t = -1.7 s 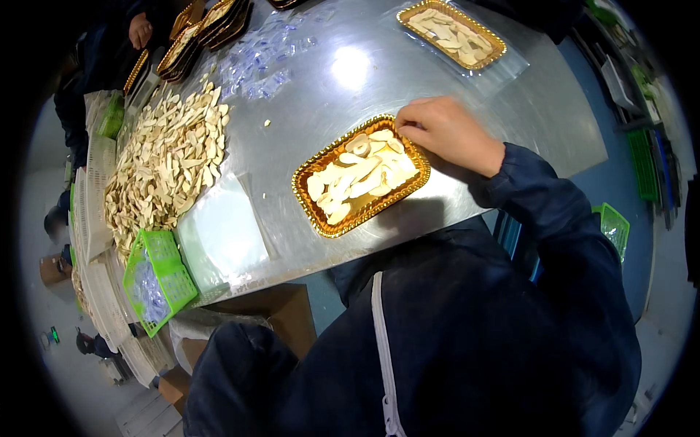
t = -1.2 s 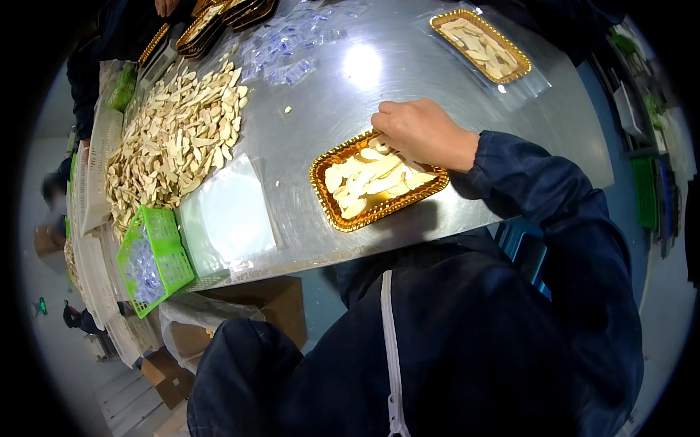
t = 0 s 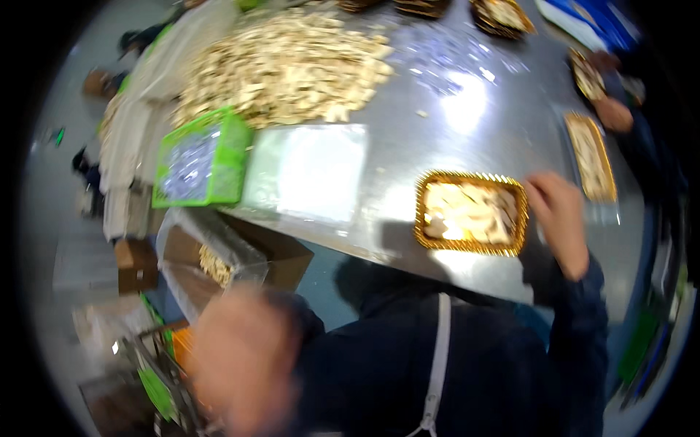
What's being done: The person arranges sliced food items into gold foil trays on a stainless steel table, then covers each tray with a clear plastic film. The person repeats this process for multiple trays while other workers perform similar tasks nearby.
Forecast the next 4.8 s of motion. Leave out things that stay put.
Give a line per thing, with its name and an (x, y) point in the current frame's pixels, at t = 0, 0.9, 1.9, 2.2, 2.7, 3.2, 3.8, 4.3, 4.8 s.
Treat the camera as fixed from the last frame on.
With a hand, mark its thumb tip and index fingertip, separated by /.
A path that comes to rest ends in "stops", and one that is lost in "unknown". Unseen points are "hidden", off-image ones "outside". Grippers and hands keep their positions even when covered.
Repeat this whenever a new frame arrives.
clear plastic bag: (312, 175) (308, 173) (521, 199) (504, 159) (464, 246) (444, 271) (439, 277) (430, 253) (443, 284)
left hand: (317, 337)/(312, 287) (316, 197)/(308, 202) unknown
right hand: (527, 187)/(530, 184) (521, 222)/(515, 225) (515, 189)/(502, 195) (518, 195)/(507, 201) (484, 256)/(484, 259) (477, 266)/(476, 266) (434, 266)/(440, 259) (451, 231)/(447, 241) (520, 214)/(515, 208)

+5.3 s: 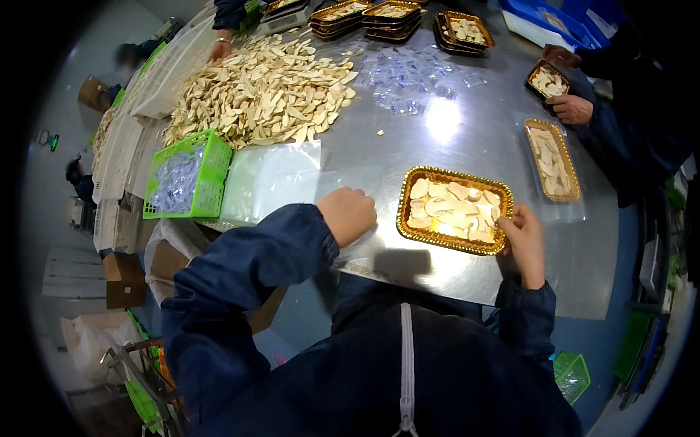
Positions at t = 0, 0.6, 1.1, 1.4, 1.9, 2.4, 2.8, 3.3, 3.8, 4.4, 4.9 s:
gold foil tray of slices: (454, 211) (438, 219) (399, 223) (414, 221) (390, 219) (368, 225) (363, 227) (367, 235) (383, 234) (402, 222) (380, 223)
clear plastic bag: (366, 235) (373, 229) (398, 223) (406, 221) (390, 222) (368, 224) (363, 226) (369, 234) (386, 232) (405, 220) (382, 219)
left hand: (357, 222)/(352, 222) (393, 226)/(391, 222) (451, 258)/(457, 255) (433, 211)/(458, 138) (338, 194)/(355, 196) (323, 216)/(338, 210) (296, 213)/(314, 205) (301, 227)/(319, 221) (323, 230)/(337, 225) (351, 220)/(361, 206) (325, 229)/(337, 216)
right hand: (501, 216)/(504, 220) (484, 224)/(489, 227) (445, 238)/(444, 238) (466, 230)/(459, 231) (448, 227)/(446, 234) (423, 219)/(422, 224) (418, 220)/(420, 227) (424, 226)/(425, 233) (437, 225)/(439, 231) (458, 212)/(457, 219) (475, 148)/(470, 159)

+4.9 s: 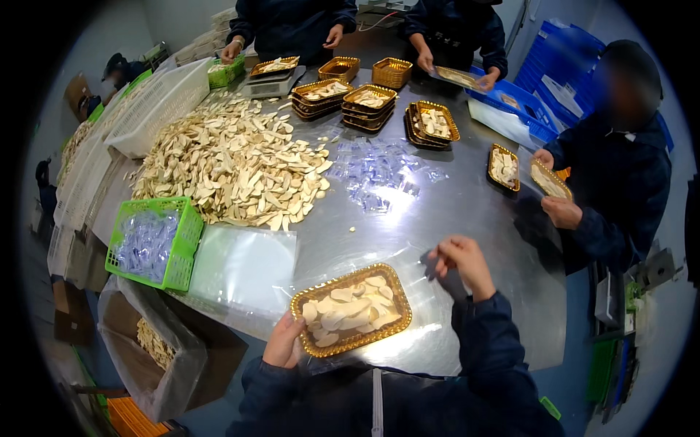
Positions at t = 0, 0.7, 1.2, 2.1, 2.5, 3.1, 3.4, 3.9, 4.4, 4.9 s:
gold foil tray of slices: (350, 309) (287, 304) (335, 297) (380, 262) (390, 271) (395, 290) (388, 290) (397, 303) (404, 307) (508, 267)
clear plastic bag: (354, 308) (292, 298) (341, 292) (385, 263) (397, 273) (400, 291) (393, 290) (402, 305) (406, 310) (510, 276)
small desiccant sachet: hidden hidden (460, 237) (472, 245) (454, 271) hidden hidden hidden hidden hidden
left hand: (302, 316)/(310, 303) (243, 326)/(251, 307) (287, 313)/(299, 295) (329, 266)/(341, 255) (341, 269)/(350, 257) (347, 277)/(358, 267) (341, 279)/(353, 269) (347, 284)/(360, 280) (347, 278)/(362, 275) (357, 285)/(367, 273)
right hand: (440, 244)/(436, 253) (389, 182)/(388, 180) (467, 230)/(458, 232) (477, 243)/(470, 240) (454, 260)/(448, 254) (442, 298)/(423, 286) (487, 269)/(478, 262) (461, 306)/(436, 302) (454, 316)/(437, 316) (526, 302)/(517, 294)

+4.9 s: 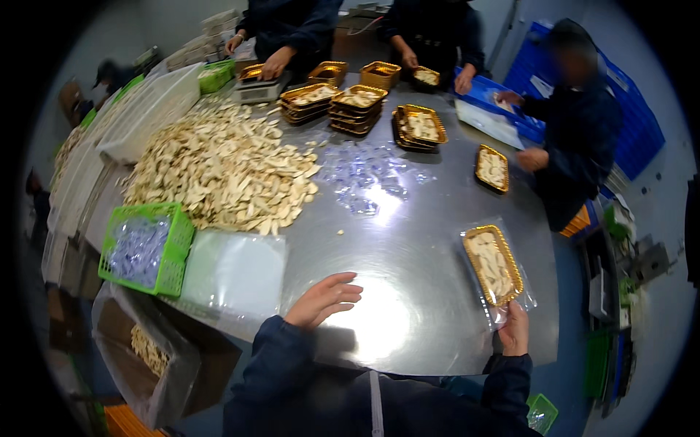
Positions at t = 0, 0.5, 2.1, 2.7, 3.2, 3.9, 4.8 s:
gold foil tray of slices: (422, 125) (422, 125) (422, 125) (424, 122) (352, 225) (377, 306) (382, 307)
left hand: (341, 288)/(351, 276) (390, 316)/(403, 294) (392, 265)/(385, 232) (407, 281)/(416, 252) (399, 333)/(415, 321) (344, 311)/(346, 298) (375, 295)/(382, 282)
right hand: (513, 298)/(503, 291) (501, 335)/(490, 340) (456, 153)/(457, 159) (447, 137)/(447, 139) (407, 215)/(405, 217) (400, 278)/(397, 275) (399, 278)/(396, 276)

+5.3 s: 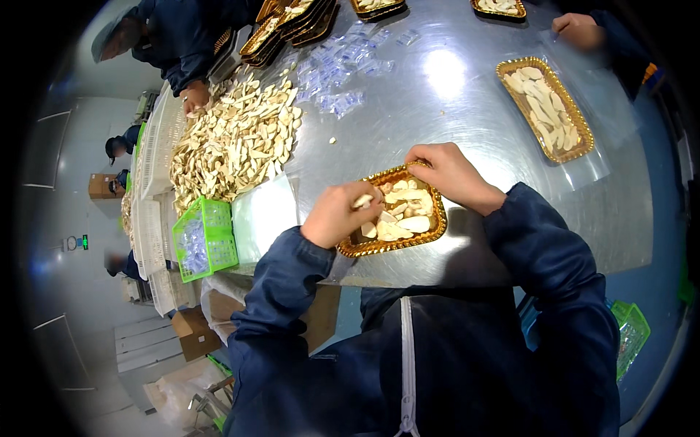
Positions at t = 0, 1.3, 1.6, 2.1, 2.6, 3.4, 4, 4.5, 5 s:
pale dried slice: (362, 201) (323, 214) (331, 211) hidden hidden hidden hidden hidden hidden
left hand: (379, 209)/(373, 203) (338, 218)/(340, 217) (347, 215)/(347, 207) (395, 267)/(400, 271) (411, 256)/(415, 268) (411, 257)/(417, 266) (404, 247)/(408, 271) (407, 253)/(405, 275) (411, 254)/(400, 274)
right hand: (413, 167)/(409, 165) (418, 167)/(417, 164) (417, 168)/(415, 165) (410, 170)/(409, 165) (414, 169)/(412, 165) (413, 168)/(412, 164) (411, 155)/(411, 146) (421, 144)/(421, 141) (419, 148)/(418, 149)

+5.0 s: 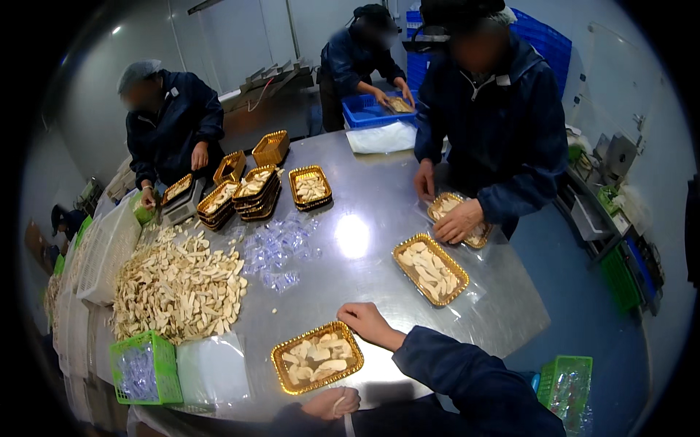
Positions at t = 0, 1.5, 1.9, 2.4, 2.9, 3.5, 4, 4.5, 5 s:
pale dried slice: hidden hidden hidden (296, 352) (256, 369) (271, 359) (283, 351) hidden hidden
pale dried slice: hidden hidden hidden hidden hidden (360, 321) (335, 334) (312, 344) (291, 353)
left hand: (346, 389)/(340, 406) (318, 359)/(313, 355) (306, 357)/(299, 348) (301, 357)/(298, 354) (270, 368)/(276, 365) (307, 367)/(300, 361) (291, 361)/(292, 354) (288, 381)/(284, 370) (312, 405)/(306, 387)
right hand: (341, 315)/(340, 316) (346, 341)/(349, 339) (338, 336)/(339, 333) (335, 339)/(335, 334) (308, 351)/(307, 348) (351, 332)/(353, 331) (336, 363)/(336, 356) (324, 354)/(325, 346) (290, 359)/(295, 359)

